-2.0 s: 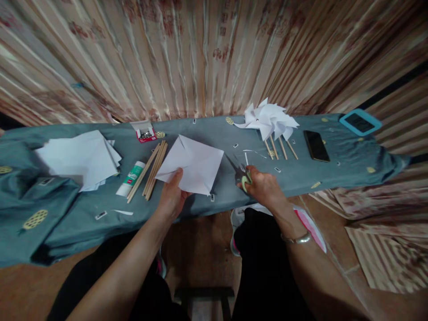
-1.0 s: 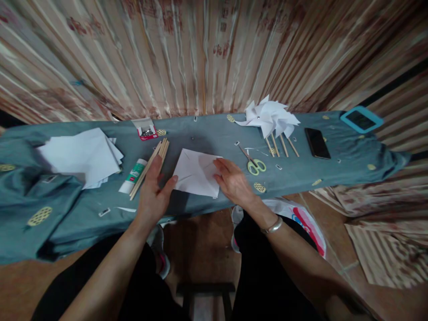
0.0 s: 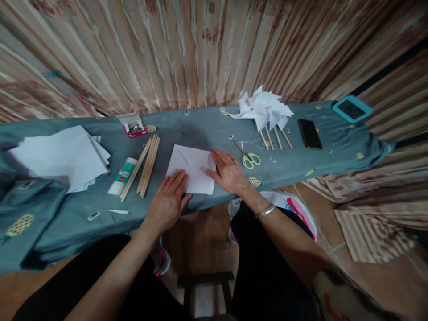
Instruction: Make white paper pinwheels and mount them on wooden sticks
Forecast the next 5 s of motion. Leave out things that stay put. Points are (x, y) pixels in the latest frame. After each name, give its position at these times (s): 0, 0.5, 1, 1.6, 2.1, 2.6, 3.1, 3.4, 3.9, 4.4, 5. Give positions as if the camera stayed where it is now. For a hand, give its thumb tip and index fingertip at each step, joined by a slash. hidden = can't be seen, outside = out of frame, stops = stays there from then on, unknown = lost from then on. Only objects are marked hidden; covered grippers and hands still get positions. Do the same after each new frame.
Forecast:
left hand: (191, 195)/(189, 177) (175, 213)/(173, 190) (191, 198)/(194, 183) (192, 192)/(193, 182) (193, 198)/(193, 187) (190, 202)/(191, 186) (189, 206)/(190, 188) (181, 209)/(183, 193) (172, 205)/(175, 195) (172, 199)/(176, 193) (188, 192)/(191, 185)
right hand: (206, 171)/(211, 154) (204, 175)/(212, 154) (211, 173)/(207, 161) (216, 176)/(209, 172) (213, 184)/(204, 177) (194, 178)/(189, 166) (181, 165)/(178, 154) (178, 163)/(177, 152) (184, 162)/(184, 148) (213, 155)/(210, 145) (190, 160)/(183, 157)

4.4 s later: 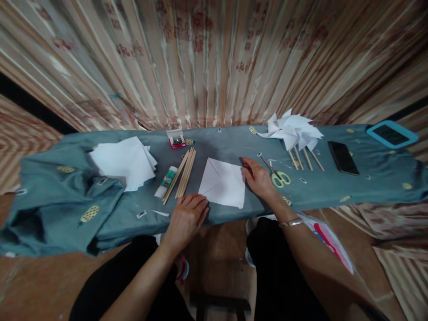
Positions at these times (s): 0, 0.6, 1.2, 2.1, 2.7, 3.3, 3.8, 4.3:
green and white glue stick: (167, 179) (167, 179) (167, 179) (167, 179) (163, 189) (221, 161) (237, 176) (250, 169)
white glue stick cap: (160, 192) (160, 192) (160, 192) (160, 192) (159, 195) (208, 155) (218, 179) (167, 168)
left hand: (207, 207)/(209, 201) (220, 202)/(223, 195) (240, 210)/(242, 200) (233, 208)/(233, 199) (230, 205)/(232, 202) (222, 189)/(222, 175) (225, 185)/(219, 177) (174, 171)/(171, 162)
right hand: (244, 169)/(241, 159) (225, 172)/(218, 168) (189, 148)/(184, 148) (178, 144)/(175, 147) (165, 184)/(161, 186) (214, 167)/(213, 162) (234, 180)/(230, 174) (248, 165)/(246, 168)

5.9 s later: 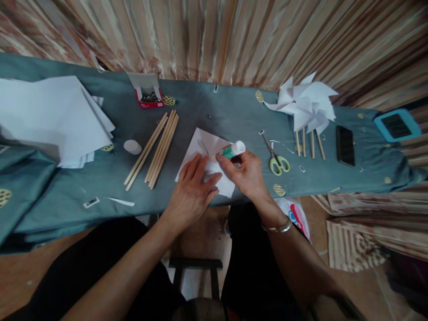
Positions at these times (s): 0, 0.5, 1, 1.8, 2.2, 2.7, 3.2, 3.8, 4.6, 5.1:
green and white glue stick: (231, 151) (228, 151) (225, 151) (222, 155) (222, 157) (224, 158) (226, 158) (227, 158) (240, 143) (224, 152)
left hand: (216, 190)/(220, 176) (216, 190)/(221, 176) (216, 189)/(221, 176) (216, 191)/(219, 177) (216, 190)/(219, 177) (216, 191)/(219, 177) (216, 190)/(220, 176) (216, 191)/(221, 176) (212, 186)/(214, 160) (135, 153)/(140, 139)
right hand: (218, 156)/(222, 157) (215, 157)/(221, 158) (213, 157)/(219, 159) (210, 162)/(215, 162) (209, 163)/(215, 162) (212, 167)/(216, 162) (215, 166)/(218, 163) (216, 165)/(219, 160) (243, 137)/(238, 141) (227, 147)/(225, 149)

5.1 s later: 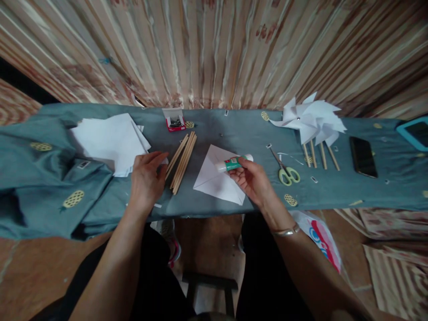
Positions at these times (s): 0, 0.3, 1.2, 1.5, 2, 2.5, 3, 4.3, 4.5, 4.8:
white paper square with diagonal cuts: (221, 175) (221, 175) (221, 175) (221, 175) (221, 175) (221, 175) (230, 173) (228, 169) stops
green and white glue stick: (234, 163) (228, 165) (219, 169) (218, 170) (212, 179) (161, 161) stops
white glue stick cap: (164, 160) (170, 157) (193, 167) (196, 168) (192, 180) (148, 171) stops
left hand: (165, 165)/(169, 154) (169, 158)/(166, 150) (194, 169)/(190, 160) (196, 172)/(192, 161) (205, 185)/(203, 175) (156, 169)/(153, 162) (211, 198)/(213, 188) (222, 195)/(227, 187) stops
right hand: (237, 159)/(235, 160) (230, 166)/(227, 162) (222, 172)/(220, 165) (220, 173)/(219, 166) (212, 181)/(209, 173) (239, 165)/(232, 161) (244, 181)/(233, 178) (232, 185)/(231, 186) stops

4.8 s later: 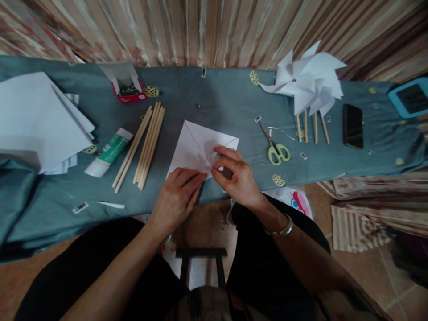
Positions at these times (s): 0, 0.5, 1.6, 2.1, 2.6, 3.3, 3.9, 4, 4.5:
left hand: (201, 184)/(209, 177) (201, 183)/(208, 176) (200, 181)/(205, 176) (200, 181)/(205, 175) (203, 183)/(206, 176) (200, 182)/(203, 175) (198, 186)/(205, 176) (207, 191)/(209, 184) (202, 191)/(204, 190)
right hand: (215, 169)/(211, 171) (216, 171)/(210, 169) (213, 171)/(204, 168) (212, 170)/(202, 165) (209, 172)/(198, 163) (227, 139)/(222, 126) (236, 163)/(227, 157) (235, 167)/(223, 162) (236, 183)/(219, 170)

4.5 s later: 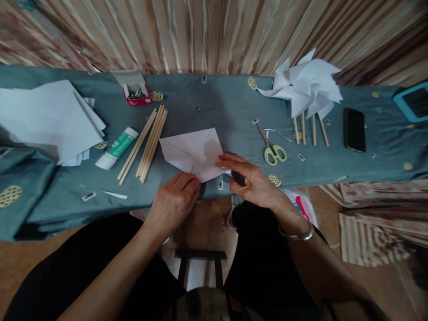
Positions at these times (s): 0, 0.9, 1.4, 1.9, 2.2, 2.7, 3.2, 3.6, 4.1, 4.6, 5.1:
left hand: (198, 186)/(201, 186) (199, 197)/(207, 182) stops
right hand: (231, 180)/(214, 167) (205, 165)/(202, 167) (203, 165)/(201, 167) (204, 165)/(201, 165) (204, 165)/(201, 165) (203, 166)/(201, 165) (204, 165)/(198, 164) (205, 168)/(195, 166) (205, 167)/(196, 167) (205, 169)/(197, 170) (204, 171)/(195, 169)

